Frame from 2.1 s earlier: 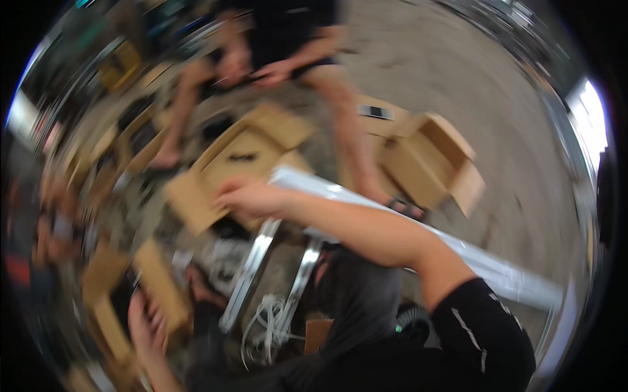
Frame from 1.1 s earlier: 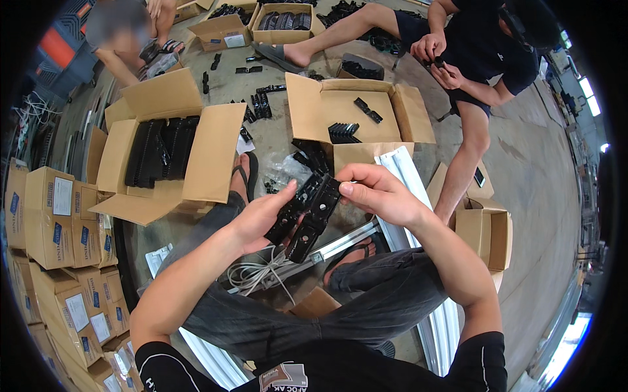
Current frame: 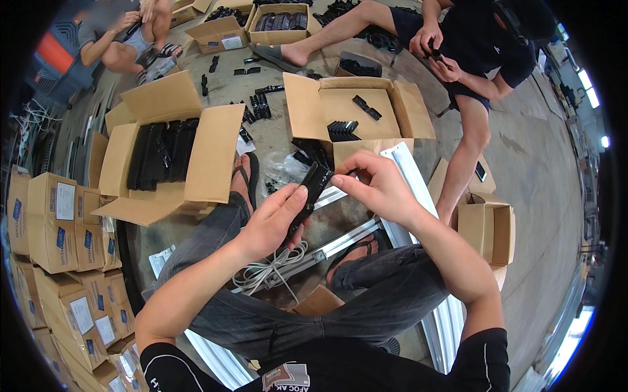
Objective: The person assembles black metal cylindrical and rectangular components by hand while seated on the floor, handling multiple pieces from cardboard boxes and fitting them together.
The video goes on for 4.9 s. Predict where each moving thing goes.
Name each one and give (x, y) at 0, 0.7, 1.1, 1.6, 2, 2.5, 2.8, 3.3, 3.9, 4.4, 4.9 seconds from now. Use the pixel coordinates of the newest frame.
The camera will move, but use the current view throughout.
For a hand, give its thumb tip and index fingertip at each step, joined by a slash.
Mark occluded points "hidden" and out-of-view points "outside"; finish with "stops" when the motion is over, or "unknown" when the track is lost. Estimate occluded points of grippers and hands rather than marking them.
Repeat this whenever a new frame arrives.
black metal pipe joint clamp: (306, 199) (312, 204) (314, 209) (316, 210) (313, 215) (314, 216) (302, 204) (301, 196) (308, 194) stops
small black bolt: (351, 174) (345, 181) (341, 187) (344, 184) (339, 189) (338, 190) (332, 178) (319, 183) hidden hidden hidden
left hand: (301, 189)/(315, 206) (308, 198)/(312, 204) (313, 205)/(318, 207) (318, 217)/(323, 202) (318, 221)/(322, 209) (317, 221)/(320, 208) (306, 198)/(311, 190) (305, 197)/(310, 181) (320, 208)/(316, 181) stops
right hand: (336, 182)/(341, 174) (321, 197)/(323, 189) (316, 202)/(328, 195) (319, 200)/(335, 196) (316, 207)/(336, 199) (316, 209)/(336, 198) (335, 180)/(328, 180) (329, 184)/(323, 177) (330, 190)/(329, 186) (337, 189)/(336, 185) (337, 190)/(335, 184)

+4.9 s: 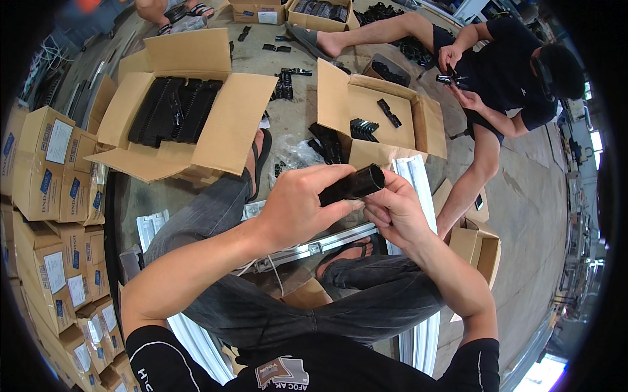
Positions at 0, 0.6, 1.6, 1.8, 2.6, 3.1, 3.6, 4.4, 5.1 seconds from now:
black metal pipe joint clamp: (347, 187) (357, 225) (339, 230) (340, 230) (336, 227) (335, 225) (337, 196) (329, 193) (236, 111)
left hand: (353, 207)/(351, 172) (341, 228)/(365, 194) (345, 223)/(361, 200) (346, 230)/(362, 201) (340, 233)/(356, 201) (339, 228)/(356, 199) (338, 209)/(344, 179) (331, 205)/(334, 192) (222, 95)/(243, 108)
right hand: (370, 190)/(369, 184) (375, 219)/(377, 203) (375, 234)/(377, 222) (374, 234)/(376, 221) (367, 235)/(366, 223) (367, 232)/(366, 219) (347, 196)/(344, 195) (352, 176)/(346, 183) (313, 160)/(315, 158)

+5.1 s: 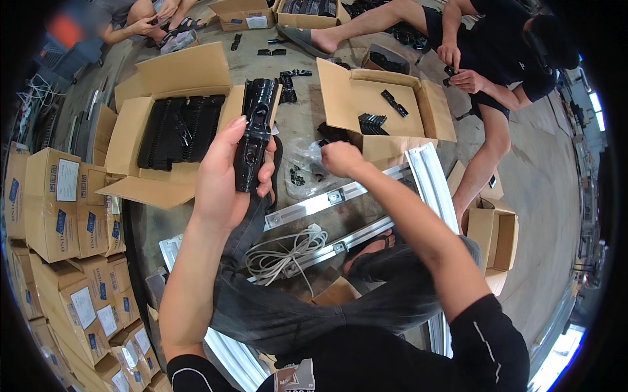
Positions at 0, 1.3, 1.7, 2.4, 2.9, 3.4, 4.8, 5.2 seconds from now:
black metal pipe joint clamp: (254, 135) (273, 124) (333, 148) (332, 144) (335, 146) (334, 149) (330, 151) (316, 156)
small metal nut: hidden (321, 120) (355, 151) (351, 151) (352, 153) (350, 149) (347, 155) hidden
left hand: (237, 121)/(260, 131) (262, 122)/(281, 114) (330, 161)/(329, 139) (329, 159)/(326, 137) (333, 161)/(329, 140) (331, 163)/(328, 145) (322, 157)/(330, 144) (304, 144)/(324, 143)
right hand: (328, 162)/(329, 160) (325, 127)/(324, 119) (358, 161)/(361, 144) (352, 164)/(360, 148) (353, 159)/(360, 154) (346, 164)/(357, 156) (343, 166)/(353, 166) (321, 182)/(339, 165)

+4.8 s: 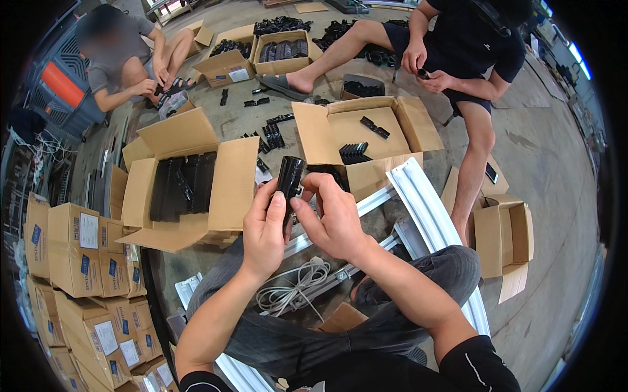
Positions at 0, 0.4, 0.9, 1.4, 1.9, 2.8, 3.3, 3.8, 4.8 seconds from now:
black metal pipe joint clamp: (287, 189) (277, 195) (293, 189) (287, 208) (288, 207) (296, 213) (275, 196) (252, 185) (244, 179)
small black bolt: hidden hidden hidden hidden hidden hidden hidden (282, 269) (274, 223)
left hand: (278, 196)/(289, 183) (264, 188)/(285, 184) (293, 199)/(290, 181) (291, 212)/(286, 193) (290, 203)/(290, 189) (295, 206)/(298, 201) (271, 185)/(277, 186) (239, 173)/(249, 174) (217, 171)/(242, 164)
right hand: (296, 201)/(307, 199) (284, 217)/(299, 200) (288, 220)/(295, 199) (285, 228)/(294, 205) (289, 225)/(294, 203) (295, 224)/(304, 211) (327, 180)/(324, 179) (285, 268)/(276, 262) (288, 220)/(282, 218)

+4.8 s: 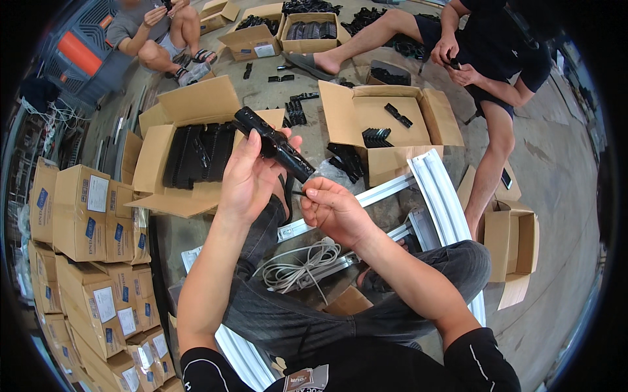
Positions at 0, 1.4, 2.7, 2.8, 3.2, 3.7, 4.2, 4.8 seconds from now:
black metal pipe joint clamp: (275, 144) (284, 215) (304, 168) (306, 166) (314, 155) (296, 145) (247, 120) (237, 126)
left hand: (248, 133)/(273, 129) (257, 210)/(294, 190) (285, 156)/(307, 154) (292, 163)/(307, 160) (316, 188)/(320, 172) (307, 172)/(308, 156) (259, 150)/(260, 142) (250, 152)/(235, 140)
right hand: (313, 191)/(307, 189) (289, 222)/(287, 217) (316, 182)/(312, 181) (318, 178)/(314, 176) (326, 164)/(324, 163) (311, 160)/(306, 159) (315, 184)/(318, 183) (312, 187)/(313, 189)

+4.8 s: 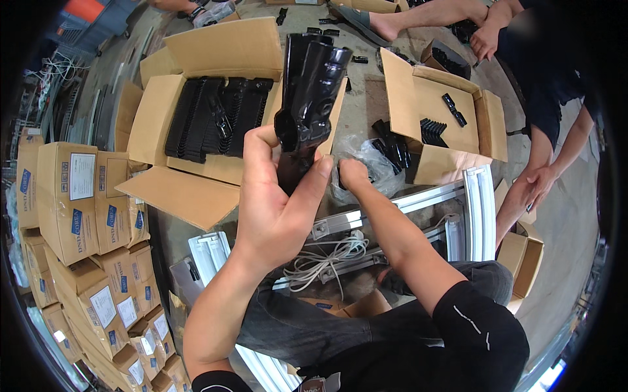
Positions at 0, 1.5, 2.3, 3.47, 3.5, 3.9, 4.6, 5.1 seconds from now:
black metal pipe joint clamp: (307, 113) (409, 147) (413, 153) (418, 162) (418, 162) (416, 160) (409, 157) (404, 156)
left hand: (328, 165)/(301, 136) (397, 189)/(381, 162) (397, 194)/(386, 169) (410, 198)/(390, 174) (410, 198)/(391, 173) (410, 195)/(390, 173) (397, 193)/(382, 172) (395, 190)/(379, 171)
right hand: (345, 167)/(344, 168) (419, 218)/(428, 204) (418, 221)/(429, 208) (417, 225)/(433, 209) (418, 225)/(433, 209) (416, 219)/(430, 207) (415, 220)/(426, 212) (422, 215)/(428, 210)

